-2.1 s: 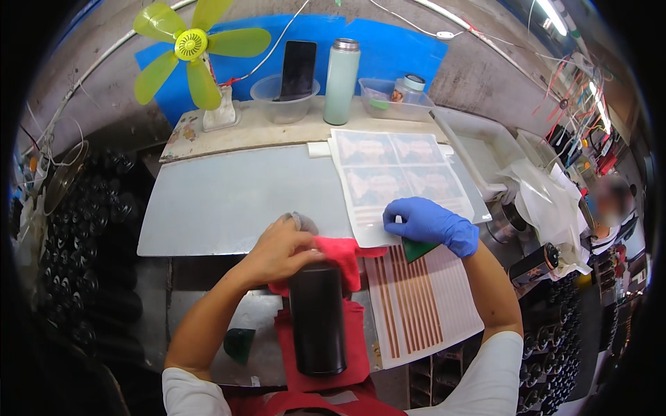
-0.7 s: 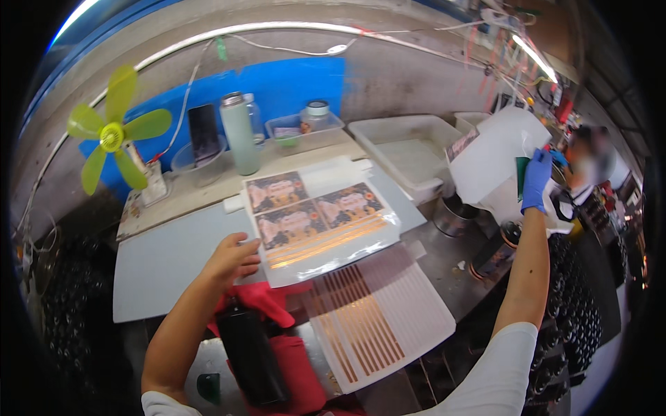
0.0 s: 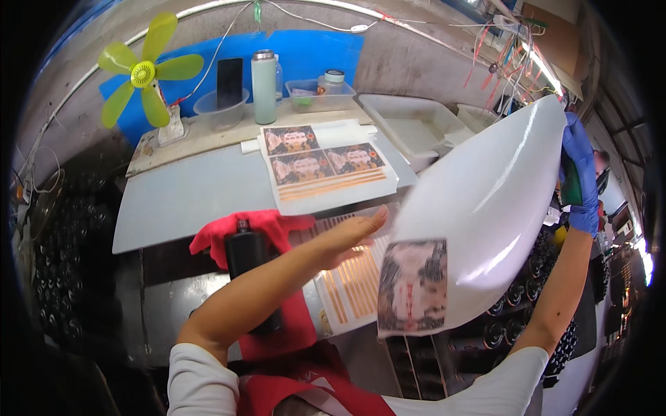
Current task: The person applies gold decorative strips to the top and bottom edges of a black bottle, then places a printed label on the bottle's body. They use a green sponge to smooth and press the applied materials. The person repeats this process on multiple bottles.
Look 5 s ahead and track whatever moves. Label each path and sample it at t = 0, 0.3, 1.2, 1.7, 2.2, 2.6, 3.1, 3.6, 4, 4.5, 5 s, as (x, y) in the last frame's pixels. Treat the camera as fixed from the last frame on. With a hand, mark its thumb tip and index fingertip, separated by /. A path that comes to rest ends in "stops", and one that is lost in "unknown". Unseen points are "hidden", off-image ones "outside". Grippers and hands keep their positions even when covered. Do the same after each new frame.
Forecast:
black bottle: (250, 260) (250, 260) (250, 260) (250, 260) (250, 260) (250, 260) (250, 260) (259, 278) (262, 280) (247, 260) (247, 260)
white glossy backing sheet: (484, 213) (454, 221) (467, 169) (493, 173) stops
black and gold printed label: (413, 286) (409, 326) (325, 161) (335, 184) (259, 271) (268, 280) (250, 309) (288, 289) (268, 280) (255, 299) (260, 287)
green squeegee: (570, 182) (565, 213) (537, 166) (506, 210) (348, 295) (335, 304) (321, 304) (369, 288) (351, 290) (309, 311) (300, 286)
left hand: (384, 211)/(384, 226) (399, 293)/(406, 280) (296, 172)/(302, 173) (329, 177)/(331, 168) (268, 334)/(278, 333) (258, 355)/(269, 340) (249, 311)/(246, 294) (264, 288)/(249, 259) (268, 284)/(245, 259) (218, 307)/(241, 281) (237, 259)/(237, 263)
right hand: (563, 129)/(554, 124) (559, 156)/(554, 153) (542, 139)/(538, 138) (503, 185)/(493, 198) (323, 232)/(286, 269) (290, 269)/(291, 266) (289, 314)/(283, 295) (347, 280)/(347, 274) (331, 290)/(330, 284) (278, 277)/(281, 277) (274, 253)/(276, 254)

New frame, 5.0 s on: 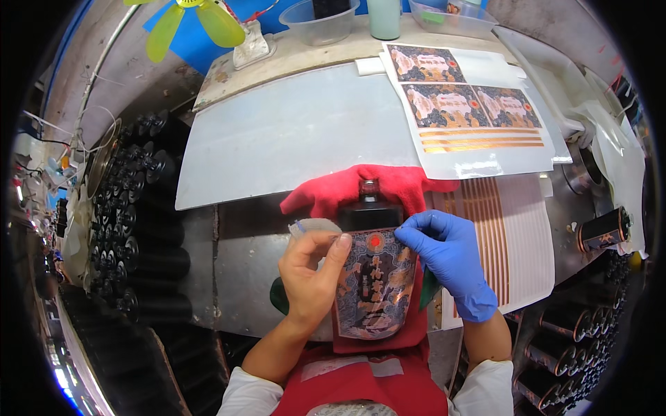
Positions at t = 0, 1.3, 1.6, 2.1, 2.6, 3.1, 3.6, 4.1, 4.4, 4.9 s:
green squeegee: (428, 287) (428, 346) (426, 288) (425, 285) (430, 340) (426, 338) (414, 292) (422, 260) (439, 260) (401, 324)
green squeegee: (279, 295) (279, 295) (279, 295) (279, 295) (279, 295) (279, 295) (279, 295) (279, 295) (279, 295) (294, 293)
left hand: (345, 239)/(342, 241) (384, 302)/(369, 240) (377, 280)/(362, 222) (381, 281)/(362, 219) (358, 310)/(346, 247) (349, 311)/(345, 258) (356, 279)/(337, 224) (370, 280)/(336, 218) (367, 279)/(337, 221) (313, 295)/(287, 273)
right hand: (400, 234)/(401, 232) (397, 310)/(402, 308) (405, 241)/(405, 238) (404, 231)/(403, 231) (404, 302)/(411, 297) (403, 302)/(405, 273) (399, 232)/(384, 238) (414, 199)/(389, 227) (446, 197)/(411, 213) (406, 318)/(402, 298)

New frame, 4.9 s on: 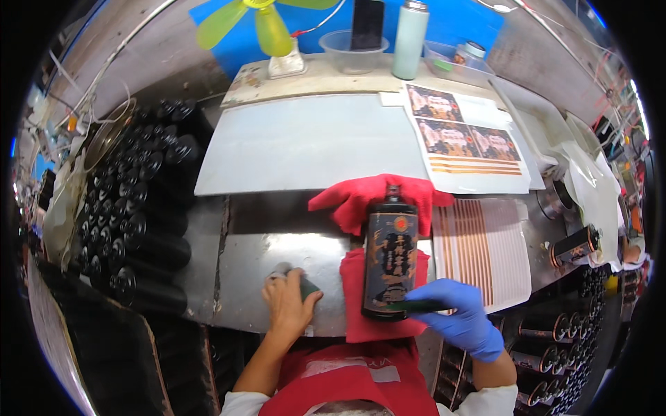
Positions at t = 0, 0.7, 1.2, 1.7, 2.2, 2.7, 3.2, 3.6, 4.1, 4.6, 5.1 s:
black bottle: (390, 258) (390, 258) (388, 264) (390, 263) (389, 260) (386, 260) (375, 263) (385, 262) (396, 260) stops
black and gold printed label: (393, 260) (393, 260) (385, 270) (388, 267) (389, 264) (386, 263) (373, 267) (384, 265) (401, 264) (406, 258) (407, 267)
green squeegee: (418, 306) (422, 303) (423, 259) (425, 274) (422, 279) (405, 317) (418, 223) (429, 242) (416, 240) (380, 309) (398, 255)
green squeegee: (306, 288) (335, 275) (353, 245) (352, 271) (348, 287) (305, 283) stops
left hand: (318, 295)/(296, 272) (334, 260)/(325, 249) (342, 230)/(337, 223) (343, 258)/(336, 251) (339, 274)/(334, 266) (304, 275)/(298, 263) (341, 310)/(350, 291) (352, 309)/(354, 297) (375, 320)/(360, 304) (385, 320)/(357, 282) (393, 327)/(364, 282)
right hand: (421, 301)/(420, 282) (418, 310)/(423, 297) (426, 245)/(429, 232) (424, 263)/(430, 249) (425, 272)/(431, 255) (413, 325)/(421, 318) (418, 238)/(428, 230) (422, 276)/(427, 259) (423, 267)/(422, 255) (405, 319)/(393, 314) (403, 260)/(400, 241)

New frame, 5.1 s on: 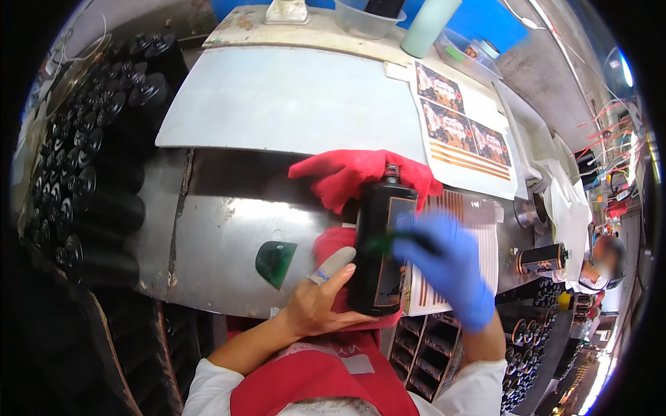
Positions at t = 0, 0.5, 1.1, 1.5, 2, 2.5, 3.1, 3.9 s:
black and gold printed label: (396, 255) (378, 250) (371, 249) (370, 250) (372, 251) (397, 248) stops
green squeegee: (395, 243) (395, 315) (444, 328) (449, 338) (481, 350) (512, 356) (492, 273) (480, 260)
gold decorative strip: hidden hidden (458, 258) (458, 257) (477, 287) (474, 332) (428, 223) (422, 211)
left hand: (373, 315)/(351, 267) (351, 319)/(330, 248) (361, 311)/(353, 243) (356, 312)/(351, 247) (353, 299)/(347, 248) (459, 326)/(472, 281) (371, 214)/(367, 216) (376, 193)/(373, 193)
right hand: (399, 250)/(401, 229) (393, 331)/(397, 324) (460, 300)/(450, 308) (458, 313)/(456, 310) (504, 312)/(480, 307) (485, 333)/(489, 325) (487, 233)/(484, 239) (475, 222)/(472, 229)

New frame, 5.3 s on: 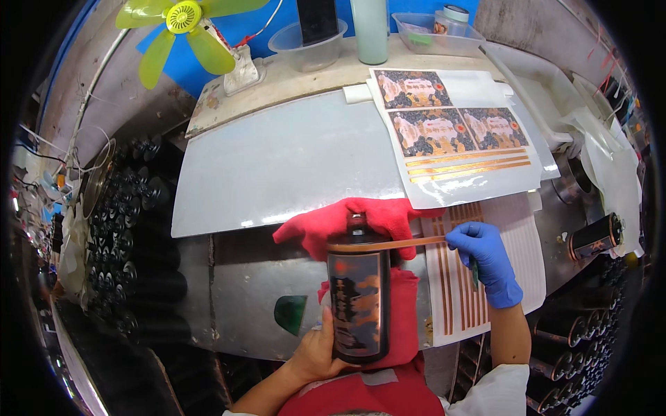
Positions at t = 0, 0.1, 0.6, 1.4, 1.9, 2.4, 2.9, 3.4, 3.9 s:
black and gold printed label: (355, 304) (352, 303) hidden hidden hidden (384, 300) (383, 300) (384, 301) hidden
green squeegee: (475, 272) (472, 274) (451, 283) (425, 298) (416, 293) (448, 282) (463, 301) (454, 296) (365, 235)
gold decorative strip: (387, 245) (385, 245) (371, 247) (358, 251) (355, 250) (362, 247) (363, 247) (358, 248) (350, 240)
left hand: (363, 364)/(331, 308) (363, 368)/(323, 309) (362, 370)/(333, 315) (389, 368)/(380, 326) (387, 374)/(372, 328) (335, 313)/(307, 265) (347, 242)/(315, 200) (374, 243)/(314, 193) (393, 344)/(388, 308)
right hand: (453, 236)/(452, 240) (449, 237)/(448, 242) (421, 241)/(420, 245) (386, 246)/(390, 251) (381, 244)/(387, 246) (436, 225)/(431, 238) (459, 243)/(449, 263) (458, 259)/(438, 272) (372, 246)/(377, 208)

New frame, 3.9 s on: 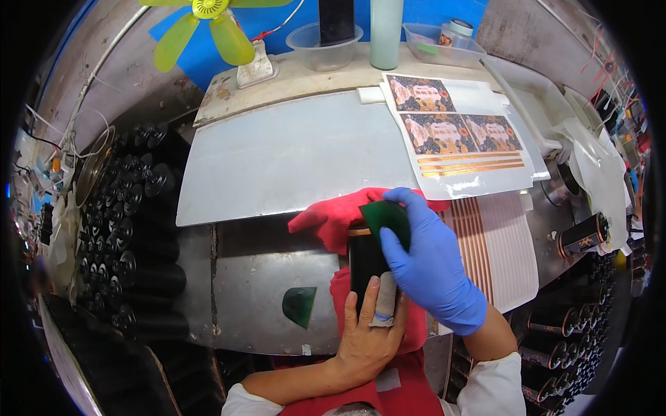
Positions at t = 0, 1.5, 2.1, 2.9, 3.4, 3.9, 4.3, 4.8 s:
green squeegee: (385, 223) (423, 238) (413, 239) (492, 349) (529, 381) (503, 335) (502, 327) (502, 326)
gold decorative strip: (360, 232) (372, 233) (368, 230) (374, 223) stops
gold decorative strip: hidden (492, 255) (492, 255) (486, 266) (471, 368) (431, 331) stops
left hand: (402, 333)/(400, 296) (383, 361)/(354, 302) (379, 340)/(349, 291) (386, 348)/(367, 298) (430, 389)/(423, 383) (370, 350)/(363, 351) (368, 345)/(357, 344) (378, 345)/(355, 329)
right hand: (391, 232)/(396, 197) (420, 231)/(430, 206) (420, 233)/(426, 209) (500, 322)/(496, 323) (517, 352)/(523, 349) (489, 305)/(490, 307) (490, 297)/(491, 302) (488, 296)/(489, 300)

